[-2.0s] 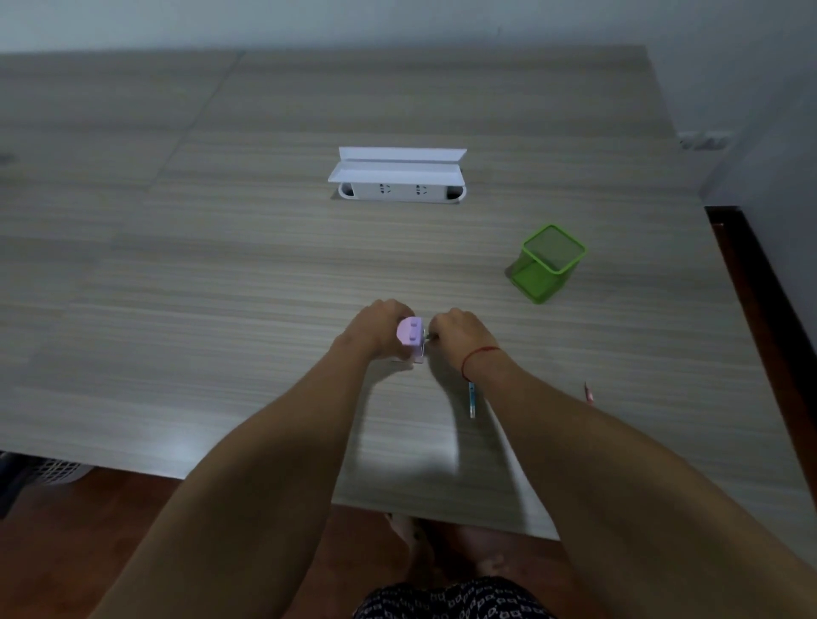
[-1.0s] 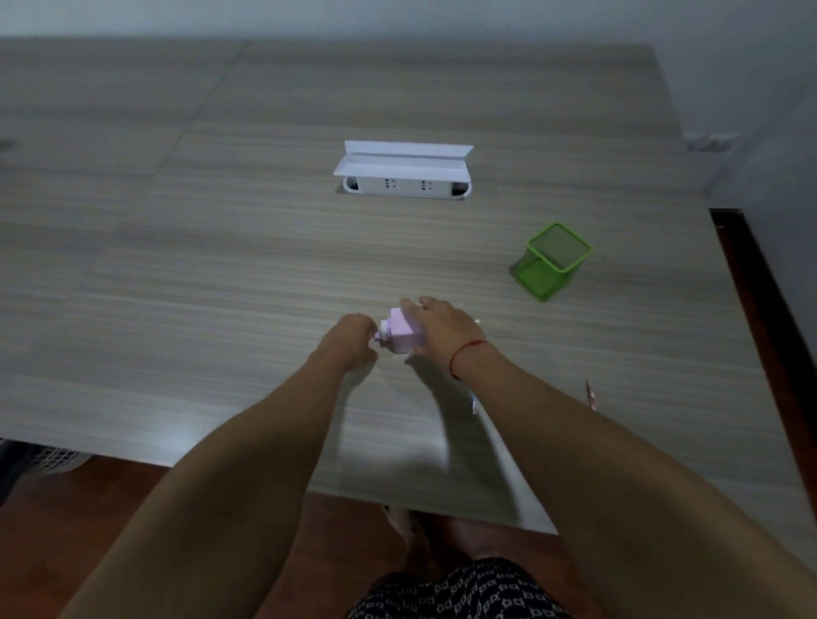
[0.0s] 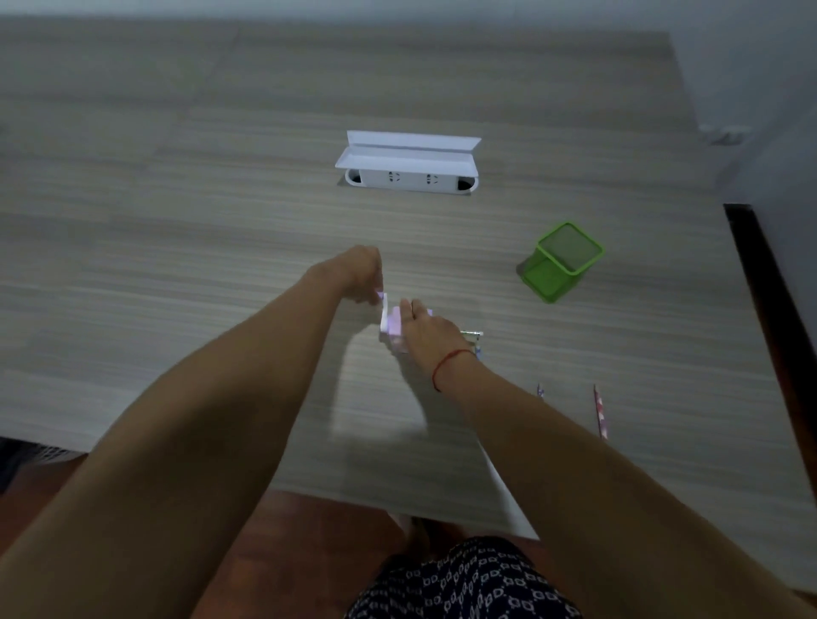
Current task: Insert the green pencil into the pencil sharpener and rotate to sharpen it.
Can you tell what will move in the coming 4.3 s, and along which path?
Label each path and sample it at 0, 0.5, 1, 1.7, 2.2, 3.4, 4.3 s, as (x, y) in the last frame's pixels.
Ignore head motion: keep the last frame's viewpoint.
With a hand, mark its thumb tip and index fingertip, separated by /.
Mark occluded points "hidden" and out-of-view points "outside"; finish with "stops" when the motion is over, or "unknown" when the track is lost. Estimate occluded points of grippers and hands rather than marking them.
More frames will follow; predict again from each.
green pencil: (467, 333) (470, 328) (459, 314) (461, 321) (457, 316) (467, 318) (452, 317)
left hand: (375, 303)/(371, 296) (378, 316)/(374, 308) (383, 352)/(366, 347) (362, 320)/(358, 321) (379, 353)/(369, 346) (375, 379)/(364, 374) (366, 343)/(362, 337)
right hand: (411, 329)/(408, 294) (410, 340)/(412, 298) (403, 340)/(397, 305) (411, 323)/(404, 295) (398, 335)/(395, 304) (394, 341)/(397, 313) (414, 333)/(394, 298)

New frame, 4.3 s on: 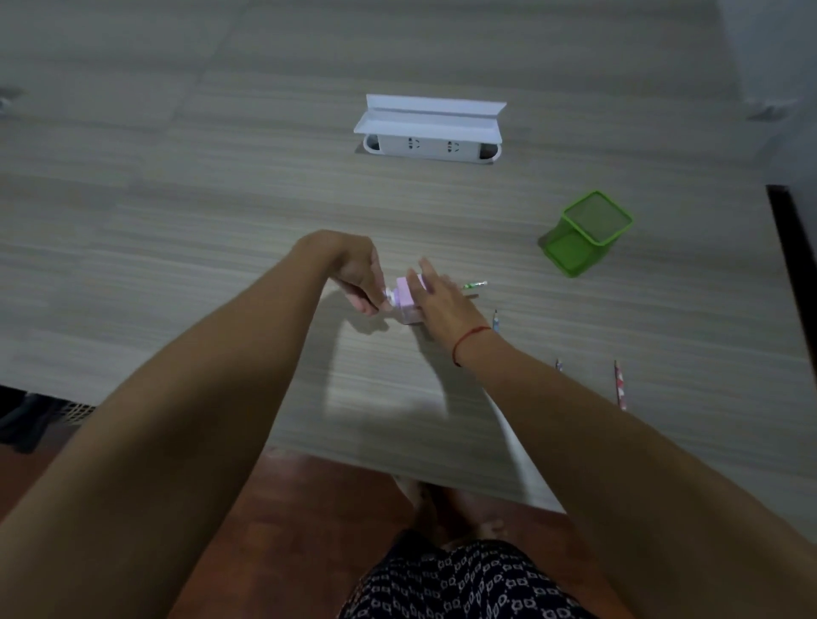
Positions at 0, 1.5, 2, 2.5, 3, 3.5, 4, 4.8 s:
pink pencil sharpener: (408, 299) (402, 291) (403, 291) (403, 293) (399, 293) (401, 289) stops
left hand: (384, 309)/(380, 303) (379, 324)/(369, 326) (374, 267)/(370, 268) (375, 297)/(369, 295) (382, 325)/(374, 318) (375, 301)/(371, 297) (367, 270)/(367, 269) (368, 263)/(363, 264)
right hand: (432, 301)/(412, 266) (421, 287)/(413, 261) (423, 281)/(415, 266) (418, 284)/(411, 266) (410, 286)/(411, 271) (412, 281)/(411, 267) (397, 284)/(407, 272) (402, 285)/(404, 273)

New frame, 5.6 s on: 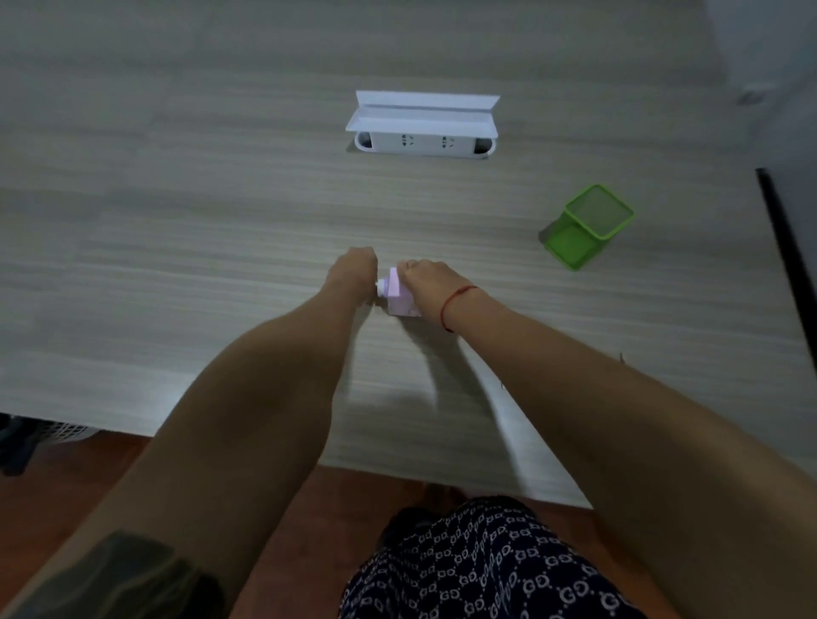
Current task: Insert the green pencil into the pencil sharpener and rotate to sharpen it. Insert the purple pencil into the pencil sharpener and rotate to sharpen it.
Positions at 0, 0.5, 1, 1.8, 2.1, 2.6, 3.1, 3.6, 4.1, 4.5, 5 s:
pink pencil sharpener: (398, 292) (386, 289) (390, 292) (387, 290) (381, 293) (384, 291) (401, 292) (408, 296) (429, 294) (468, 301) (473, 307)
green pencil: hidden hidden hidden hidden hidden hidden hidden (427, 316) (519, 320) (583, 354) (584, 396)
left hand: (366, 297)/(366, 286) (360, 285)/(354, 289) (360, 292)/(355, 287) (359, 277)/(352, 273) (355, 309)/(348, 313) (373, 317)/(360, 295) (402, 311)/(403, 284) (404, 315)/(407, 292) (437, 317)/(429, 289) (470, 323)/(468, 292) (471, 330)/(474, 296)
right hand: (404, 296)/(398, 294) (396, 289)/(398, 281) (391, 293)/(392, 300) (392, 290)/(392, 293) (378, 288)/(392, 292) (387, 289)/(391, 278) (418, 293)/(421, 282) (461, 286)/(454, 283) (522, 319)/(520, 313) (532, 352)/(546, 342) (565, 355)/(584, 353)

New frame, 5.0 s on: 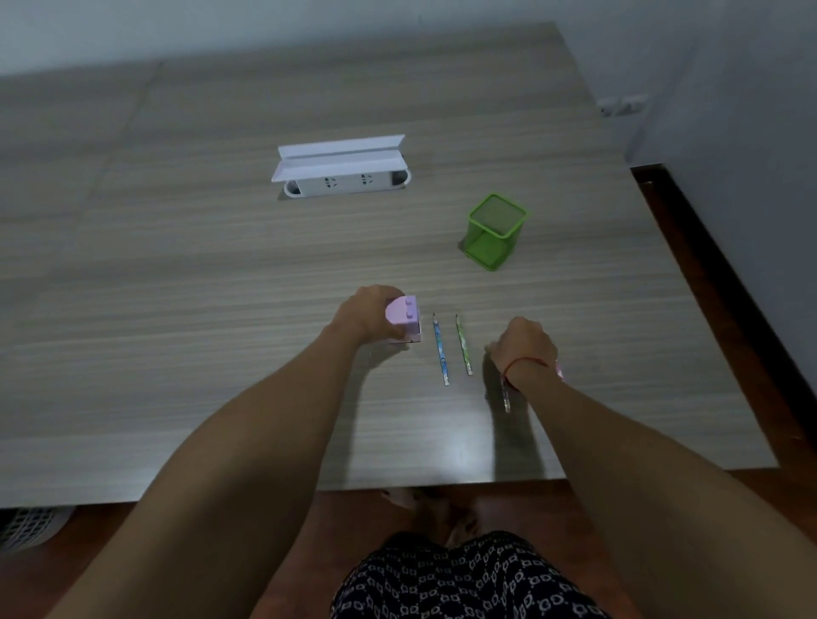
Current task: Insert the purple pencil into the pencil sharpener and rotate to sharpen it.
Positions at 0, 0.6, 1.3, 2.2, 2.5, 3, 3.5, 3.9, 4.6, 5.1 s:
pink pencil sharpener: (403, 315) (404, 317) (363, 333) (364, 330) (363, 327) (362, 324) (355, 328) (350, 330) (345, 335) (339, 335)
purple pencil: (504, 393) (507, 395) (411, 330) (387, 327) (395, 325) (382, 319) (397, 318) (409, 318) (405, 315) (405, 313)
left hand: (405, 336)/(404, 306) (405, 336)/(404, 302) (361, 353)/(359, 322) (367, 347)/(365, 319) (372, 342)/(366, 317) (368, 339)/(362, 315) (353, 371)/(324, 299) (335, 359)/(335, 363) (329, 326)/(323, 325) (324, 359)/(322, 351)
right hand: (493, 343)/(510, 339) (492, 348)/(496, 351) (418, 337)/(410, 337) (394, 328)/(393, 315) (415, 319)/(416, 312) (398, 303)/(397, 301) (376, 335)/(362, 296) (363, 348)/(343, 302) (345, 334)/(340, 307) (348, 332)/(339, 310)

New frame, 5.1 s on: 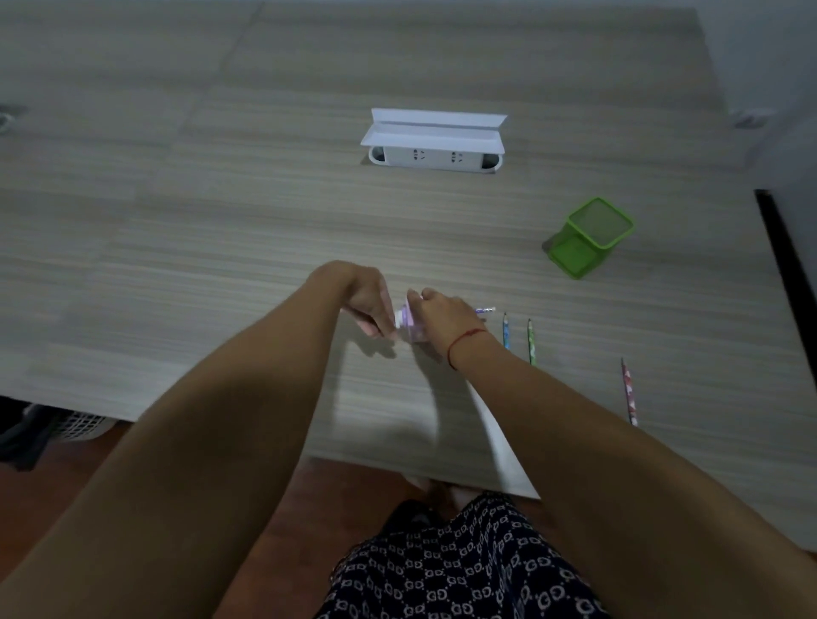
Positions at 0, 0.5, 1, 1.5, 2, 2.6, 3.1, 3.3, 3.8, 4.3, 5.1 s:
pink pencil sharpener: (411, 319) (407, 316) (408, 321) (408, 316) (415, 311) (424, 297) (417, 298) stops
purple pencil: (484, 310) (481, 313) (476, 303) (479, 308) (474, 305) (481, 300) (478, 303) (477, 302) (475, 296) stops
left hand: (394, 341)/(391, 331) (386, 294)/(386, 291) (397, 352)/(388, 348) (393, 300)/(392, 305) (393, 313)/(394, 320) (392, 309)/(394, 308) (396, 291)/(395, 296) (391, 280)/(392, 281) (389, 317)/(387, 318) (389, 291)/(384, 288) (392, 337)/(390, 336)
right hand: (421, 317)/(414, 293) (420, 310)/(418, 295) (407, 323)/(410, 304) (415, 312)/(408, 287) (425, 318)/(421, 288) (430, 319)/(423, 274) (436, 355)/(426, 305) (430, 340)/(425, 294) (427, 312)/(422, 287) (430, 313)/(418, 276) (429, 318)/(423, 303)

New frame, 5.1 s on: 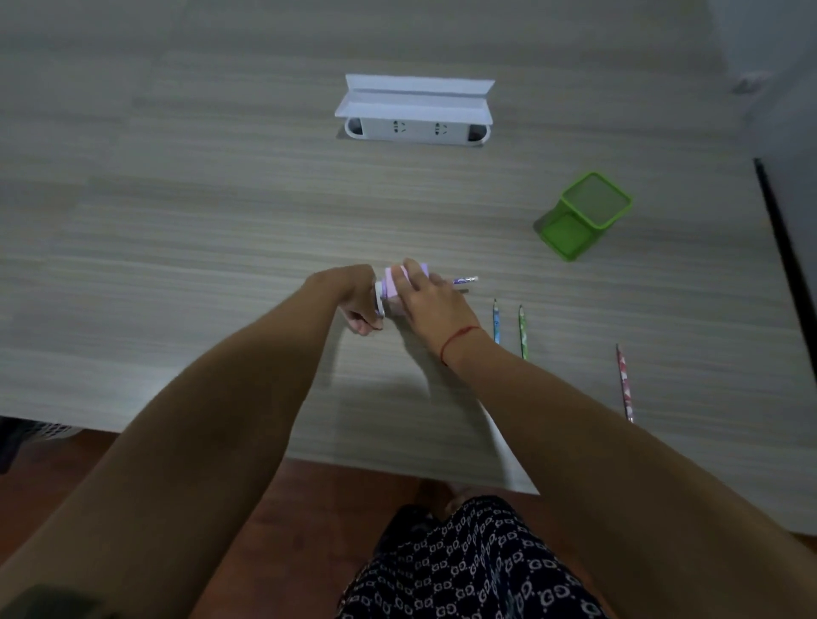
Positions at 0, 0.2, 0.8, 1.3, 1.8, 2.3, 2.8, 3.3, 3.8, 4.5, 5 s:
pink pencil sharpener: (397, 286) (397, 282) (391, 280) (393, 280) (385, 283) (385, 279) (381, 283) (381, 282) (377, 283) (376, 285) (371, 278)
purple pencil: (462, 281) (466, 291) (458, 282) (463, 282) (456, 276) (462, 284) (452, 271) (458, 280) (450, 272) (447, 267) (448, 277)
left hand: (376, 329)/(374, 328) (373, 303)/(369, 301) (361, 258)/(358, 262) (367, 301)/(356, 304) (359, 314)/(350, 313) (365, 264)/(356, 260) (356, 285)/(347, 286) (353, 304)/(347, 304) (354, 313)/(346, 317) (363, 328)/(355, 332) (340, 267)/(334, 273)
right hand: (415, 308)/(408, 292) (419, 319)/(410, 280) (415, 288)/(399, 252) (412, 284)/(396, 251) (404, 283)/(393, 257) (400, 276)/(394, 256) (398, 281)/(386, 257) (389, 281)/(387, 261) (382, 278)/(384, 267) stops

